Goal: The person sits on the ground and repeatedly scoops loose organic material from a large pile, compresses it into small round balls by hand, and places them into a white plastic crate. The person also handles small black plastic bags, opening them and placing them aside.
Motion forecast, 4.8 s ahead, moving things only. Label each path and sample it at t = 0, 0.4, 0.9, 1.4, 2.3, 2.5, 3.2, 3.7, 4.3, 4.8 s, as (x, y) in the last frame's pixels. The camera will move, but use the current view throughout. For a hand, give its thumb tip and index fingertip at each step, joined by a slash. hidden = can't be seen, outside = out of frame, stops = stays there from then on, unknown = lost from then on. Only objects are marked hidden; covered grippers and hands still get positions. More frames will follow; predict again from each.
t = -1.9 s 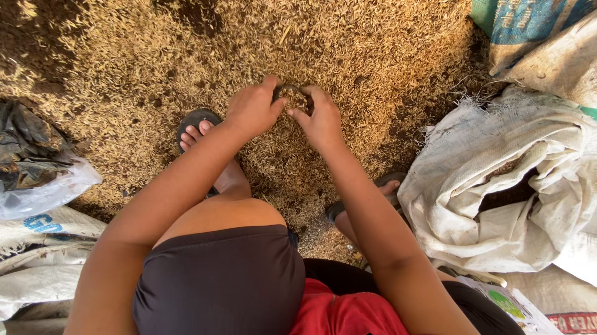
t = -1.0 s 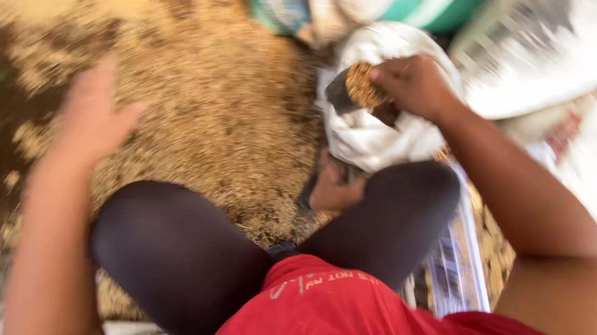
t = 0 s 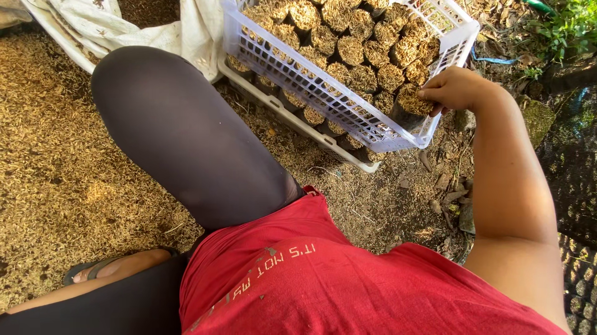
small black plastic planting bag: (411, 103) (422, 110) (434, 117) (423, 117) (410, 134) (408, 131) (396, 119) hidden hidden hidden
left hand: (61, 211)/(29, 192) (240, 135)/(246, 104) (405, 135)/(412, 138) (423, 145)/(386, 142) (419, 145)/(379, 136) (418, 146)/(380, 137) (311, 62)/(284, 65) outside outside outside
right hand: (421, 95)/(423, 97) (438, 101)/(439, 99) (456, 114)/(455, 108) (431, 110)/(429, 104) (410, 129)/(417, 130) (403, 125)/(403, 126) (387, 99)/(400, 101) (146, 57)/(152, 44) (59, 125)/(38, 112) (67, 121)/(48, 106)

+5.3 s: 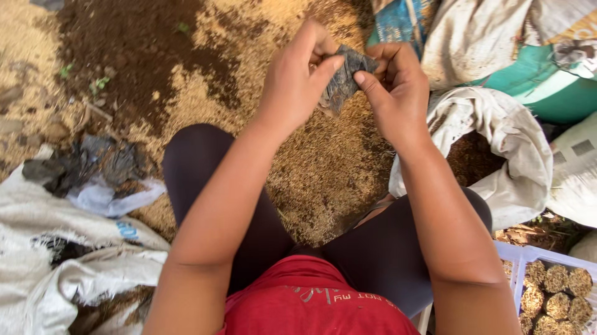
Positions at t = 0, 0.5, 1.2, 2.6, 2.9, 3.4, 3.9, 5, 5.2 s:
small black plastic planting bag: (343, 76) (368, 83) (368, 91) (361, 84) (370, 87) (373, 89) (358, 104) (374, 98) (371, 95)
left hand: (342, 59)/(327, 49) (354, 94)/(341, 93) (352, 92)/(345, 82) (341, 92)/(336, 85) (349, 93)/(343, 87) (350, 85)/(350, 90) (347, 81)/(348, 81) (353, 95)/(354, 99) (349, 94)/(350, 99)
right hand: (355, 74)/(370, 49) (382, 86)/(386, 63) (370, 104)/(382, 98) (363, 105)/(372, 94) (374, 93)/(383, 112) (360, 107)/(364, 97) (341, 143)/(358, 138) (359, 116)/(364, 102) (356, 113)/(361, 98)

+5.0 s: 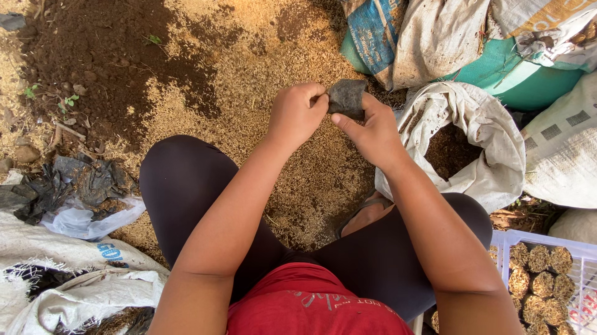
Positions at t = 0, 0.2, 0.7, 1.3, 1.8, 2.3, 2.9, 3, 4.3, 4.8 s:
small black plastic planting bag: (346, 98) (343, 96) (291, 147) (286, 145) (282, 152) (285, 148) (250, 128) (247, 128) (281, 143) (281, 141)
left hand: (326, 96)/(327, 100) (322, 95)/(323, 101) (276, 142)/(275, 140) (283, 148)/(283, 145) (276, 156)/(278, 148) (280, 161)/(279, 145) (247, 132)/(246, 122) (244, 134)/(244, 124) (276, 150)/(274, 144) (277, 144)/(276, 137)
right hand: (333, 117)/(337, 103) (331, 114)/(334, 99) (291, 154)/(288, 152) (308, 151)/(318, 135) (299, 135)/(297, 132) (294, 147)/(295, 136) (276, 151)/(272, 145) (265, 175)/(257, 163) (299, 141)/(296, 137) (302, 140)/(297, 140)

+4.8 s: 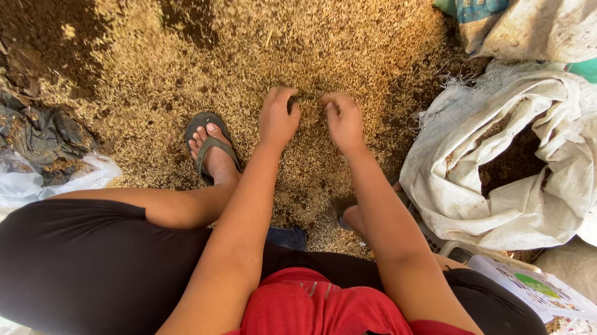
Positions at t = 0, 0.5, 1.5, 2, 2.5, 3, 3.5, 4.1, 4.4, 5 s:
small black plastic planting bag: (300, 104) (299, 106) (295, 109) (302, 106) (296, 108) (297, 105) (297, 108) (294, 109) (297, 110) (288, 110)
right hand: (330, 104)/(322, 102) (303, 114)/(304, 107) (313, 113)/(306, 106) (324, 116)/(325, 109) (303, 120)/(297, 111) (306, 119)/(313, 106) (298, 120)/(298, 114) (300, 123)/(304, 109) (300, 120)/(298, 107) (333, 123)/(338, 111)

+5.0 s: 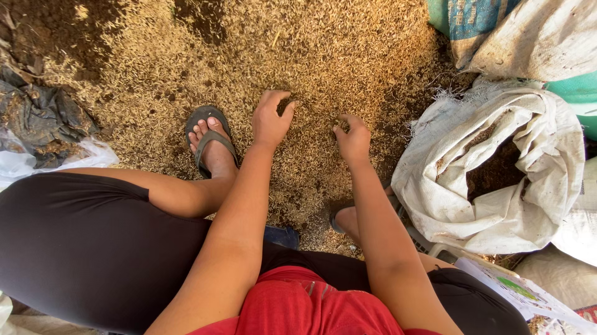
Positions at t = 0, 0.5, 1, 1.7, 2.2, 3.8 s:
left hand: (293, 103)/(288, 95) (285, 109)/(283, 97) (291, 113)/(287, 103) (286, 111)/(282, 102) (280, 114)/(279, 102) (327, 138)/(324, 113)
right hand: (333, 125)/(339, 113) (309, 121)/(306, 112) (305, 115)/(316, 105) (311, 159)/(318, 140) (302, 117)/(300, 114) unknown

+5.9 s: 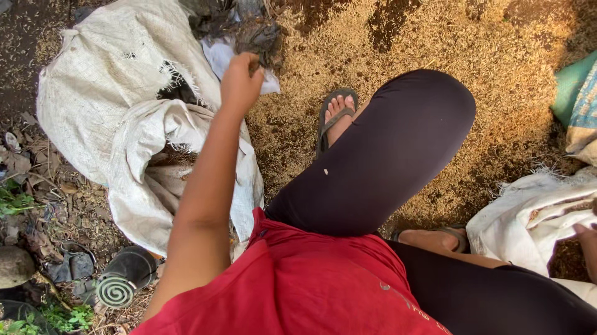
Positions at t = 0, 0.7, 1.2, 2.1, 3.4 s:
crumpled black plastic bags: (260, 42) (259, 43) (350, 49) (389, 85) (389, 85)
small black plastic planting bag: hidden hidden (233, 28) (240, 11) outside
left hand: (263, 69)/(256, 56) (269, 69)/(256, 41) (338, 70)/(346, 46) (239, 42)/(237, 32) outside
right hand: (569, 231)/(589, 215) (562, 255)/(583, 234) (573, 259)/(594, 238) (563, 255)/(588, 237) outside

